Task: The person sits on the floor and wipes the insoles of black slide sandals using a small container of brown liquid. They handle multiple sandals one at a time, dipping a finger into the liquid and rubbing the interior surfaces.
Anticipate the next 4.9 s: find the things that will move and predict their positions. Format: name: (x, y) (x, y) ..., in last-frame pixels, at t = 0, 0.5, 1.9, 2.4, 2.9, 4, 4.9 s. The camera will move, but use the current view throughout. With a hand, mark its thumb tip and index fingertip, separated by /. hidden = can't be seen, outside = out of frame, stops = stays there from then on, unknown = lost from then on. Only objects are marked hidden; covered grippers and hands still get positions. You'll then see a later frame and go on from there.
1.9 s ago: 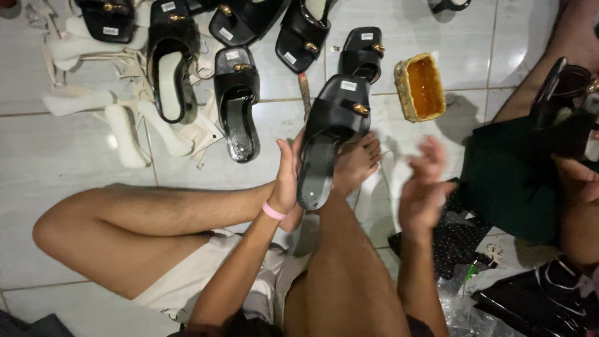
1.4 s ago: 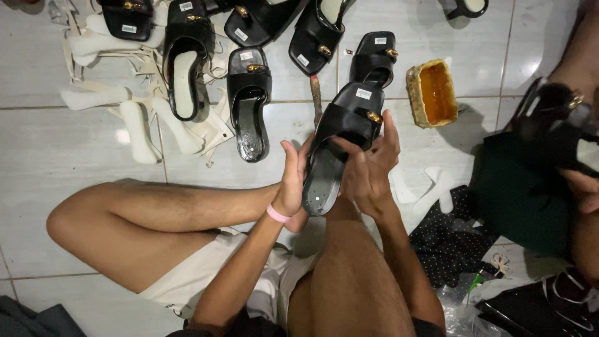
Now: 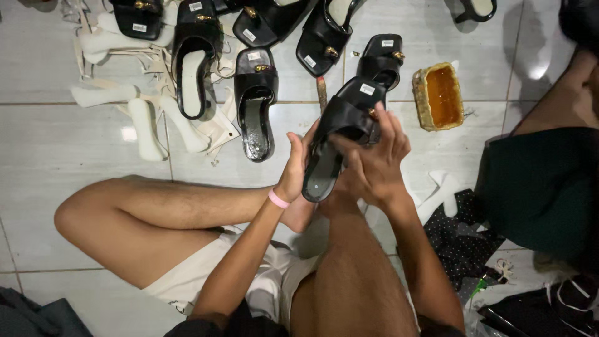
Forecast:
black slide sandal with gold ornament: (341, 135) (340, 130) (356, 134) (352, 127) stops
left hand: (288, 132)/(330, 116) (287, 126)/(327, 111) (303, 132)/(338, 119) (289, 131)/(335, 109) (296, 134)/(341, 109) stops
right hand: (349, 151)/(337, 137) (340, 152)/(330, 140) (528, 153)/(517, 126) (367, 156)/(339, 140) (366, 140)/(352, 129) (363, 145)/(349, 130) (362, 157)/(344, 140)

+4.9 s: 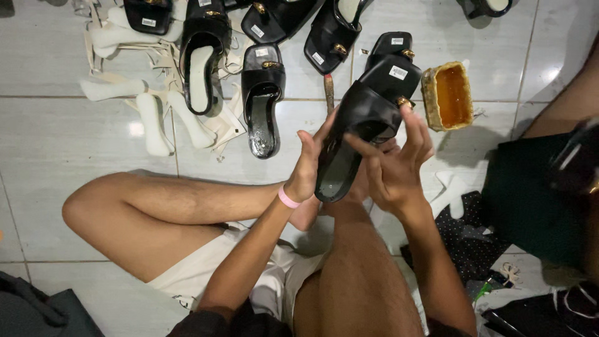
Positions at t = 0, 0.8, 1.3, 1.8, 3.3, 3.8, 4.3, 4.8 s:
black slide sandal with gold ornament: (361, 124) (356, 122) (358, 124) (362, 126) (358, 168) (340, 161) (313, 185) (317, 189)
left hand: (300, 133)/(347, 104) (295, 129)/(344, 102) (296, 131)/(344, 103) (302, 133)/(347, 105) (345, 249)/(337, 141) (301, 162)/(306, 105) (287, 137)/(304, 102) (293, 142)/(313, 109)
right hand: (369, 156)/(351, 138) (358, 167)/(342, 148) (358, 157)/(346, 136) (372, 135)/(364, 121) (485, 144)/(483, 125) (476, 217)/(442, 181) (364, 171)/(348, 142) (341, 159)/(321, 135)

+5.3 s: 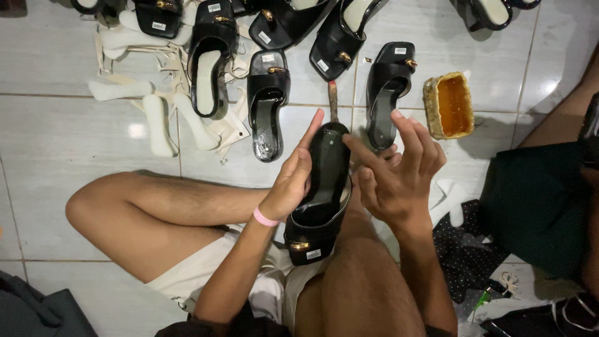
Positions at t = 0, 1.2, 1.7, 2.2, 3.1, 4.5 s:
black slide sandal with gold ornament: (321, 194) (318, 189) (307, 183) stops
left hand: (303, 148)/(321, 114) (302, 142)/(311, 106) (286, 134)/(297, 96) (284, 136)/(297, 100) (288, 140)/(301, 101) (283, 135)/(294, 99)
right hand: (366, 159)/(350, 133) (364, 166)/(347, 135) (347, 187)/(336, 152) (333, 173)/(324, 135) (346, 164)/(336, 136) (339, 173)/(332, 140)

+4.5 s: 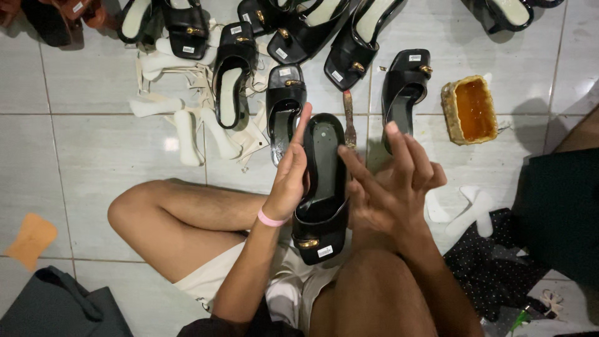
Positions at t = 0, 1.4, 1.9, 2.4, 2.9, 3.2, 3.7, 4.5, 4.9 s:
left hand: (297, 143)/(308, 109) (307, 152)/(319, 114) (306, 150)/(318, 113) (303, 147)/(317, 113) (306, 148)/(321, 114) (307, 150)/(322, 115) stops
right hand: (351, 179)/(344, 147) (352, 165)/(345, 125) (354, 167)/(349, 134) (351, 174)/(348, 137) (343, 169)/(329, 142) (341, 169)/(327, 140) (344, 164)/(334, 134) (347, 167)/(339, 128) (346, 171)/(345, 133)

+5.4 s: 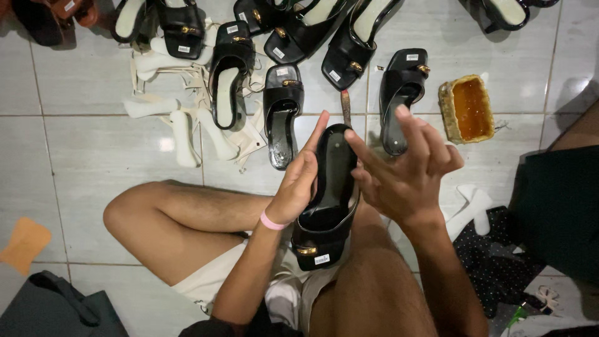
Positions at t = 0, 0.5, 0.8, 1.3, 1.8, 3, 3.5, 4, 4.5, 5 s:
black slide sandal with gold ornament: (328, 198) (328, 197) (331, 197) (339, 201) (341, 203) (357, 202) (356, 201) stops
left hand: (310, 152)/(326, 117) (312, 150)/(325, 118) (311, 144)/(326, 115) (320, 151)/(335, 132) (333, 161)/(342, 136) (327, 204)/(360, 160) (329, 210)/(362, 162) (328, 217)/(360, 163) stops
right hand: (357, 174)/(354, 135) (346, 178)/(334, 156) (352, 184)/(339, 165) (482, 136)/(475, 122) (476, 129)/(468, 122) (413, 208)/(378, 180) (405, 183)/(383, 159) (414, 173)/(395, 143) (417, 168)/(397, 140) (412, 160)/(393, 136)

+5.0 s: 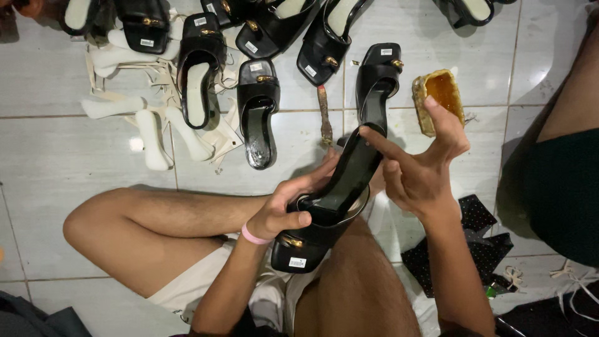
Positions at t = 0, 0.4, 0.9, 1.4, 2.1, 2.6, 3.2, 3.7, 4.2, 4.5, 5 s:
black slide sandal with gold ornament: (331, 199) (329, 195) (327, 193) (328, 192) (325, 191) (336, 133) (326, 134) (325, 135) (330, 142) stops
left hand: (309, 219)/(336, 162) (303, 210)/(335, 156) (299, 204)/(335, 153) (301, 200)/(337, 147) (267, 123)/(342, 144) (283, 135)/(307, 108) (329, 147)/(307, 106) (325, 149)/(304, 110) (329, 157)/(309, 118) stops
right hand: (388, 155)/(369, 132) (382, 175)/(357, 149) (380, 186)/(357, 155) (369, 194)/(350, 158) (439, 133)/(385, 112) (450, 173)/(437, 135) (445, 123)/(437, 115) (482, 138)/(480, 124) (370, 176)/(356, 151) (369, 164)/(353, 135) (369, 164)/(347, 142)

